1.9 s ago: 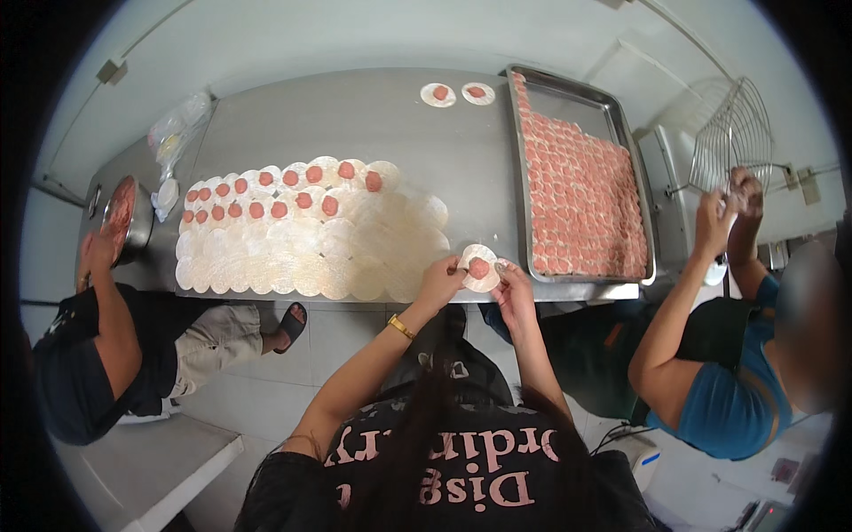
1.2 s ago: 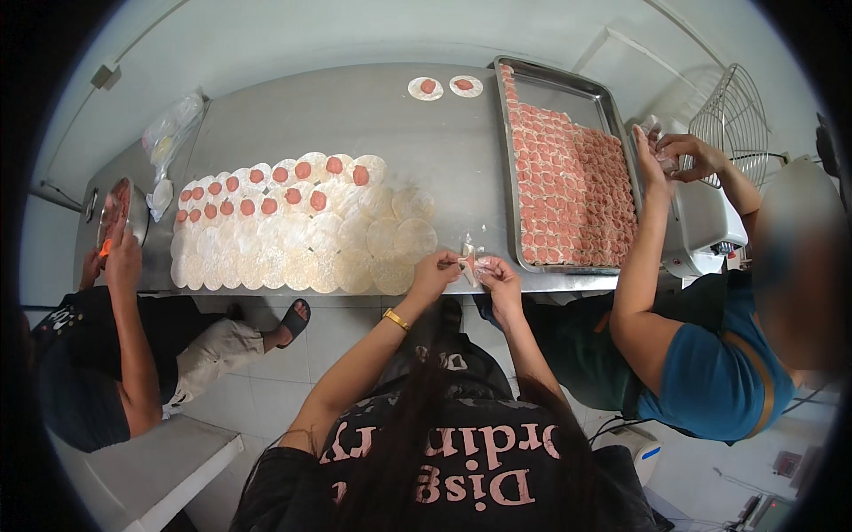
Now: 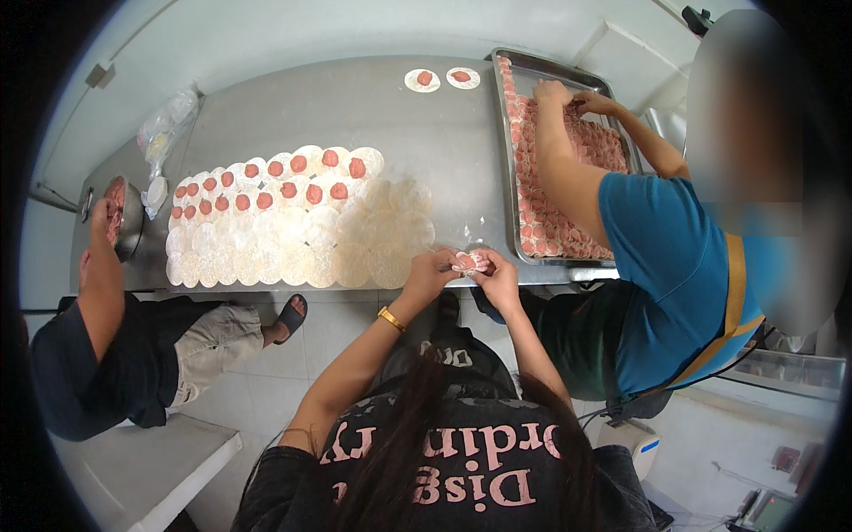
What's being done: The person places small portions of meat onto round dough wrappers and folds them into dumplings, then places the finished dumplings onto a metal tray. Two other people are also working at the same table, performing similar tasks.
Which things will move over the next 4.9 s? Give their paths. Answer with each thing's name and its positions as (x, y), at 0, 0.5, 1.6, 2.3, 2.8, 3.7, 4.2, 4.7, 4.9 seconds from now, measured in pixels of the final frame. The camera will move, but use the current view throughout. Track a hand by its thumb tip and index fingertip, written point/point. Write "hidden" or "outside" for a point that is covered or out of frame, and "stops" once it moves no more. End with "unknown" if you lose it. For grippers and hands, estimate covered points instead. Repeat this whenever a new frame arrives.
dumpling wrapper with meat filling: (466, 262) (470, 270) (470, 266) (468, 265) (522, 190) (572, 120) (574, 121) (577, 123) hidden
left hand: (459, 271)/(456, 262) (467, 279)/(464, 263) (464, 274)/(456, 260) (463, 271)/(456, 263) (445, 260)/(441, 251) (378, 305)/(374, 297) (380, 310)/(376, 301) (379, 321)/(375, 311) (376, 323)/(370, 315)
right hand: (470, 272)/(472, 255) (481, 274)/(479, 260) (485, 272)/(478, 256) (478, 280)/(471, 253) (526, 195)/(527, 183) (579, 126)/(572, 122) (579, 125)/(570, 118) (581, 125)/(574, 122) (570, 101)/(566, 92)

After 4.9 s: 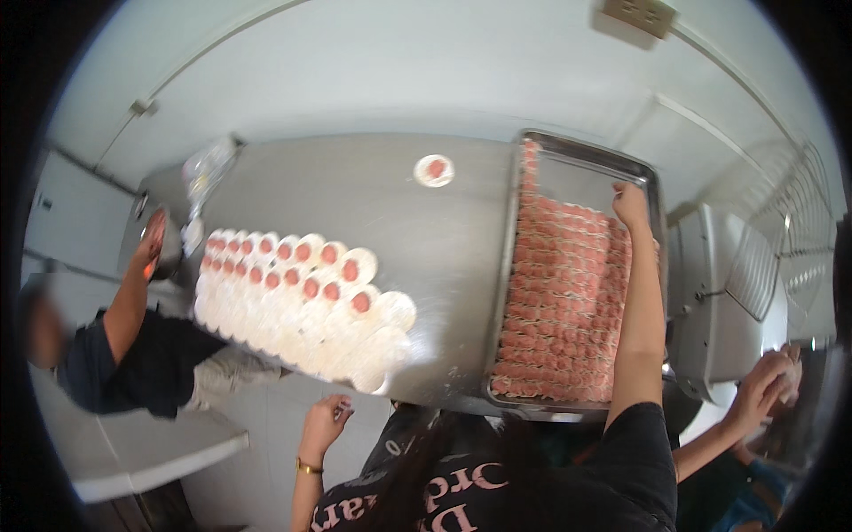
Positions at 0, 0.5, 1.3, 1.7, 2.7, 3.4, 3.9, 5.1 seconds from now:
dumpling wrapper with meat filling: (351, 270) (351, 270) (432, 355) (442, 371) (442, 369) (441, 378) stops
left hand: (351, 412)/(347, 403) (334, 416)/(332, 407) (410, 355)/(421, 348) (429, 361)/(435, 356) (426, 371)/(429, 356) (436, 382)/(433, 369) (438, 384)/(438, 365) (444, 385)/(438, 370)
right hand: (609, 196)/(606, 183) (376, 268)/(377, 256) (459, 355)/(455, 342) (464, 369)/(464, 366) (456, 376)/(464, 364) (451, 381)/(457, 365) (452, 387)/(457, 375) (458, 382)/(458, 370)

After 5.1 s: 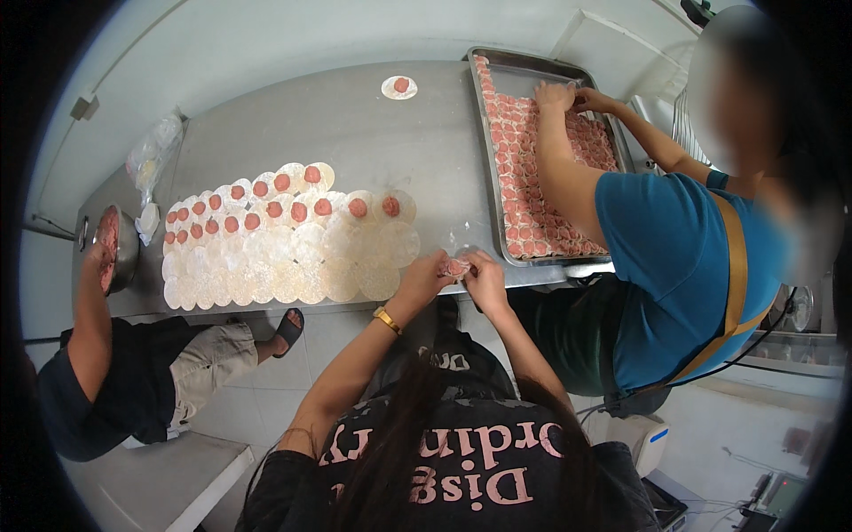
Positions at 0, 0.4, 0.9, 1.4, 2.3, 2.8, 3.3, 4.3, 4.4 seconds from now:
dumpling wrapper with meat filling: (455, 267) (458, 270) (462, 271) (463, 265) (489, 233) (586, 108) (572, 119) stops
left hand: (454, 278)/(444, 264) (456, 281)/(448, 263) (459, 277)/(449, 268) (458, 269)/(449, 257) (428, 269)/(424, 260) (307, 326)/(305, 321) (316, 348)/(313, 345) (324, 376)/(321, 371) (324, 376)/(321, 371)
right hand: (467, 271)/(464, 258) (467, 269)/(463, 258) (468, 276)/(464, 257) (472, 279)/(468, 255) (490, 236)/(484, 223) (585, 111)/(586, 104) (575, 121)/(568, 117) stops

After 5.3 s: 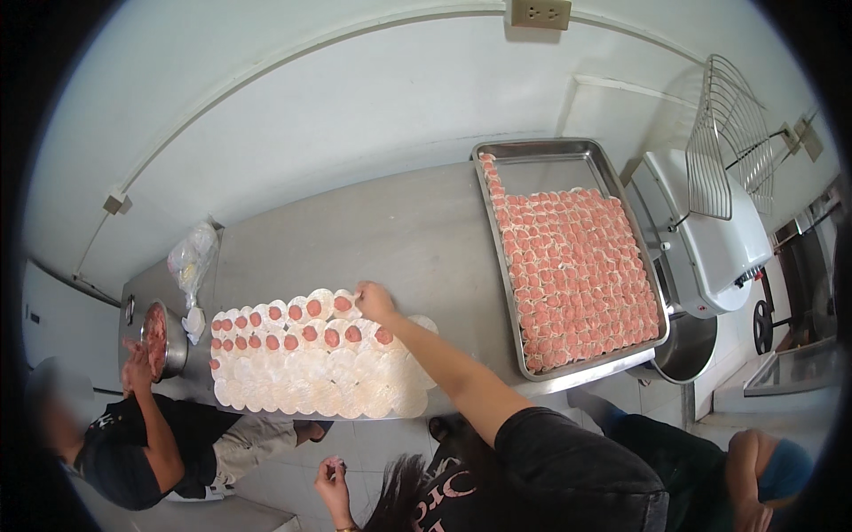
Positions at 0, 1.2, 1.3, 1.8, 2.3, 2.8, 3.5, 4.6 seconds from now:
dumpling wrapper with meat filling: (342, 303) (480, 377) (477, 379) (474, 374) (478, 380) (482, 391) stops
left hand: (338, 464)/(337, 459) (465, 374)/(471, 364) (468, 376)/(472, 365) (466, 371)/(463, 365) (470, 383)/(468, 372) (481, 392)/(477, 375) stops
right hand: (357, 299)/(357, 291) (495, 373)/(492, 364) (489, 376)/(487, 365) (483, 374)/(484, 365) (486, 382)/(487, 363) (497, 389)/(494, 374) stops

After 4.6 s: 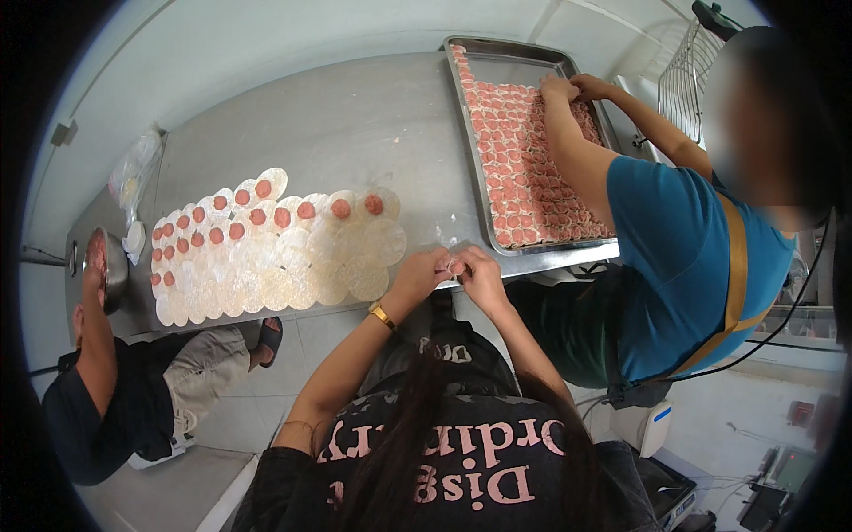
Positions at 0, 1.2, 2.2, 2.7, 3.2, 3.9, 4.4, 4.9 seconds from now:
dumpling wrapper with meat filling: (454, 267) (457, 264) (456, 258) (461, 256) (572, 106) (567, 96) (569, 105) (576, 106)
left hand: (451, 275)/(442, 262) (455, 271)/(446, 256) (446, 266)/(443, 254) (390, 268)/(387, 256) (300, 330)/(299, 327) (322, 413)/(318, 412) (327, 398)/(324, 391) (343, 413)/(340, 406)
right hand: (464, 273)/(456, 251) (469, 268)/(464, 248) (463, 268)/(462, 244) (466, 260)/(460, 243) (575, 108)/(575, 98) (574, 101)/(567, 95) (578, 113)/(569, 105) (579, 110)/(570, 104)

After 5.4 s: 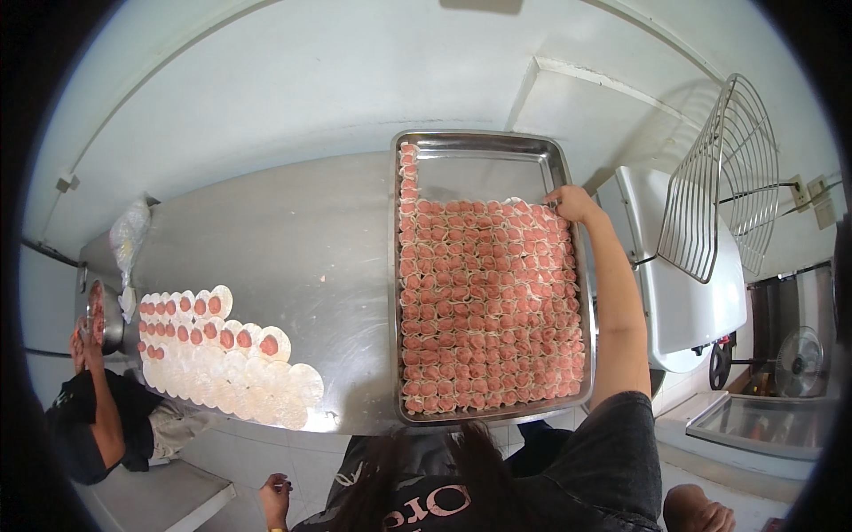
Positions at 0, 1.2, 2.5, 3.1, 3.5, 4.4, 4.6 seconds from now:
dumpling wrapper with meat filling: (551, 207) (525, 203) hidden hidden hidden hidden hidden
dumpling wrapper with meat filling: (216, 305) (216, 305) (216, 305) (221, 302) (289, 281) (360, 290) (360, 290)
dumpling wrapper with meat filling: (185, 303) (185, 303) (185, 303) (185, 303) (185, 303) (189, 303) (197, 286)
left hand: (284, 485)/(283, 478) (288, 496)/(287, 491) (293, 491)/(289, 487) (264, 486)/(261, 481) (257, 480)/(256, 476) (285, 507)/(282, 505) (289, 506)/(287, 505)
right hand: (555, 209)/(545, 201) (528, 209)/(518, 198) (479, 199)/(465, 174) (245, 276)/(226, 279) (323, 269)/(304, 255) (224, 287)/(209, 289) (237, 275)/(222, 275)

